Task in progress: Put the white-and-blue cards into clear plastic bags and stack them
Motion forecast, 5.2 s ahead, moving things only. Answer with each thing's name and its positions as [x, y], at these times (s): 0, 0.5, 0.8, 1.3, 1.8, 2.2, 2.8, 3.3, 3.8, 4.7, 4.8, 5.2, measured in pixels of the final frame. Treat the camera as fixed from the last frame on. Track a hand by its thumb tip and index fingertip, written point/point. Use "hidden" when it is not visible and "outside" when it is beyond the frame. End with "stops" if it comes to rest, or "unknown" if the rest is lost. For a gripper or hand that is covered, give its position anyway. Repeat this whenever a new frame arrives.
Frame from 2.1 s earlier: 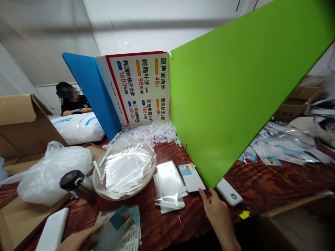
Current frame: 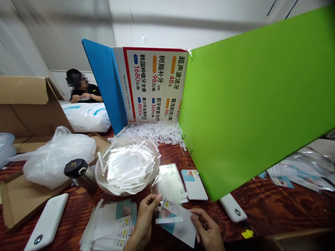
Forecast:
white-and-blue card: [177, 221] [180, 244] [176, 224] [172, 216] [121, 229] [117, 219] [118, 216] [118, 216] [118, 216] hidden hidden hidden
clear plastic bag: [166, 195] [166, 201] [163, 202] [172, 216] [121, 231] [116, 219] [116, 217] [116, 217] [116, 217] hidden hidden hidden
white-and-blue card: [194, 185] [194, 185] [194, 185] [194, 185] [194, 185] [194, 185] [197, 184] [192, 239] [180, 212] [141, 213] [130, 218] [115, 222]
clear plastic bag: hidden hidden hidden hidden [169, 187] [169, 187] [168, 186] [168, 191] [169, 194] [142, 222] [128, 225] [113, 222]
left hand: [161, 195]/[162, 199] [160, 201]/[161, 207] [162, 203]/[164, 204] [172, 223]/[173, 215] [110, 232]/[115, 218] [108, 209]/[118, 205] [156, 192]/[157, 188] [159, 195]/[160, 195] [164, 199]/[166, 201] [139, 230]/[141, 217] [111, 228]/[118, 214] [92, 217]/[108, 205]
right hand: [191, 215]/[188, 213] [190, 225]/[187, 226] [191, 218]/[189, 216] [184, 231]/[185, 208] [199, 206]/[198, 200] [198, 192]/[205, 195] [204, 195]/[207, 197] [201, 222]/[200, 223] [192, 209]/[190, 208] [185, 213]/[185, 203] [201, 202]/[200, 197] [198, 192]/[205, 196]

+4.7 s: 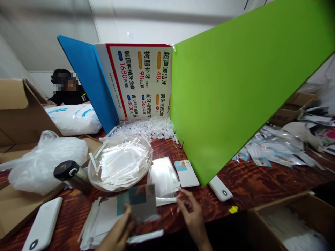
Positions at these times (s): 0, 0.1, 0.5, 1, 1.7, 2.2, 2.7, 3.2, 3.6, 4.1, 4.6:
white-and-blue card: [136, 204] [127, 210] [113, 215] [114, 211] [114, 211] [114, 211] hidden hidden hidden hidden hidden
clear plastic bag: [138, 211] [125, 216] [111, 216] [112, 212] [112, 212] [112, 212] hidden hidden hidden hidden hidden
white-and-blue card: [186, 173] [186, 173] [186, 173] [187, 172] [171, 208] [162, 190] [127, 220] [115, 212] stops
clear plastic bag: [164, 176] [164, 176] [164, 176] [162, 178] [160, 179] [160, 187] [126, 221] [114, 213] stops
white-and-blue card: hidden hidden hidden hidden [186, 172] [186, 172] [186, 172] [186, 172] [187, 172] [185, 213] [173, 214]
left hand: [136, 219]/[138, 208] [109, 221]/[115, 208] [89, 215]/[105, 201] [156, 186]/[151, 176] [159, 183]/[159, 189] [165, 193]/[167, 192] [121, 237]/[125, 217] [114, 202]/[116, 198] [155, 184]/[153, 176] [156, 181]/[157, 183] [155, 181]/[156, 181]
right hand: [177, 198]/[178, 190] [192, 187]/[191, 183] [190, 179]/[197, 182] [194, 179]/[197, 180] [181, 198]/[181, 202] [173, 202]/[175, 186] [190, 188]/[191, 181] [193, 180]/[197, 182] [194, 180]/[198, 180] [192, 201]/[192, 203] [182, 199]/[182, 203]

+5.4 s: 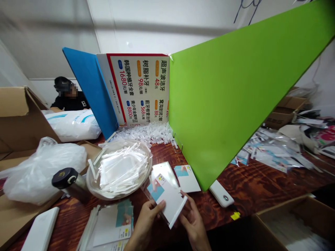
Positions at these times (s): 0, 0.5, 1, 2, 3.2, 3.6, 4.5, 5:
white-and-blue card: [165, 197] [162, 204] [109, 230] [109, 223] [109, 223] [109, 223] hidden hidden
clear plastic bag: [165, 197] [165, 211] [107, 232] [107, 224] [107, 224] [107, 224] hidden hidden
white-and-blue card: [187, 178] [187, 178] [187, 178] [190, 183] [169, 202] [168, 201] [111, 230] [110, 228]
clear plastic bag: hidden hidden [163, 185] [163, 185] [164, 191] [170, 203] [109, 230] [108, 228]
left hand: [166, 201]/[167, 205] [166, 213]/[169, 214] [93, 227]/[105, 212] [149, 190]/[149, 187] [159, 194]/[160, 201] [169, 210]/[172, 214] [95, 222]/[102, 214] [154, 193]/[151, 186]
right hand: [179, 209]/[181, 191] [173, 220]/[173, 196] [195, 188]/[198, 187] [199, 192]/[200, 193] [181, 204]/[180, 203] [177, 218]/[181, 195] [192, 186]/[198, 185] [194, 187]/[198, 186]

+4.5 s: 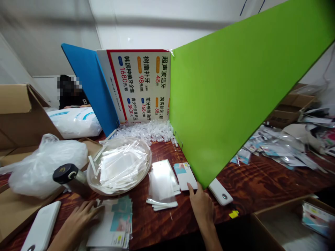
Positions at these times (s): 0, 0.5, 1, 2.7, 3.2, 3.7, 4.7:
white-and-blue card: [185, 176] [186, 175] [177, 230] [166, 199] [160, 189] [115, 217] [112, 215]
clear plastic bag: [162, 183] [162, 183] [160, 183] [160, 187] [162, 196] [112, 221] [110, 216]
left hand: [95, 217]/[102, 209] [153, 190]/[150, 183] [153, 187]/[153, 193] [154, 190]/[154, 196] [160, 203]/[158, 211] [95, 219]/[103, 218] [152, 183]/[154, 181]
right hand: [190, 183]/[197, 183] [192, 185]/[197, 184] [185, 212]/[185, 217] [178, 202]/[177, 202] [168, 210]/[171, 198] [193, 184]/[199, 183] [195, 183]/[197, 186]

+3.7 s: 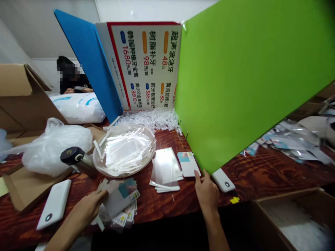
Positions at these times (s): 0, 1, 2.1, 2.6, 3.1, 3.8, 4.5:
white-and-blue card: [188, 164] [193, 165] [175, 192] [166, 177] [124, 208] [118, 193] [118, 193]
clear plastic bag: [165, 167] [166, 169] [162, 175] [168, 181] [122, 209] [116, 193] [116, 193]
left hand: [102, 198]/[109, 198] [156, 169]/[157, 167] [161, 173]/[165, 176] [168, 182]/[172, 192] [108, 206]/[114, 197] [151, 176]/[146, 165] [158, 171]/[156, 170]
right hand: [196, 172]/[202, 171] [199, 172]/[200, 175] [185, 186]/[182, 186] [173, 190]/[179, 174] [193, 180]/[193, 176] [193, 172]/[199, 172] [198, 171]/[199, 169]

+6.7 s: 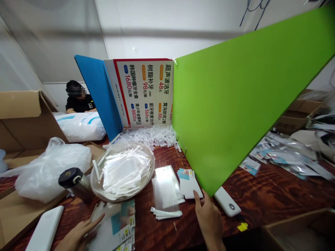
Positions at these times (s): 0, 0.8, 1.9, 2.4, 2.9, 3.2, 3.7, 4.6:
white-and-blue card: [190, 184] [191, 184] [174, 212] [162, 205] [115, 237] [113, 224] [114, 220] [114, 220]
clear plastic bag: [166, 188] [165, 188] [167, 200] [165, 212] [113, 238] [111, 224] [112, 221] [112, 221]
white-and-blue card: hidden hidden [189, 184] [189, 184] [189, 184] [190, 184] [194, 183] [177, 211]
left hand: [95, 233]/[102, 222] [157, 198]/[156, 194] [166, 203]/[166, 206] [176, 226]/[179, 204] [96, 250]/[98, 238] [96, 221]/[103, 214] [159, 197]/[156, 189] [164, 193]/[162, 197]
right hand: [194, 191]/[199, 189] [201, 192]/[203, 193] [186, 207]/[186, 209] [179, 223]/[180, 205] [201, 192]/[204, 194] [197, 193]/[201, 194] [200, 194]/[204, 197] [187, 209]/[183, 205]

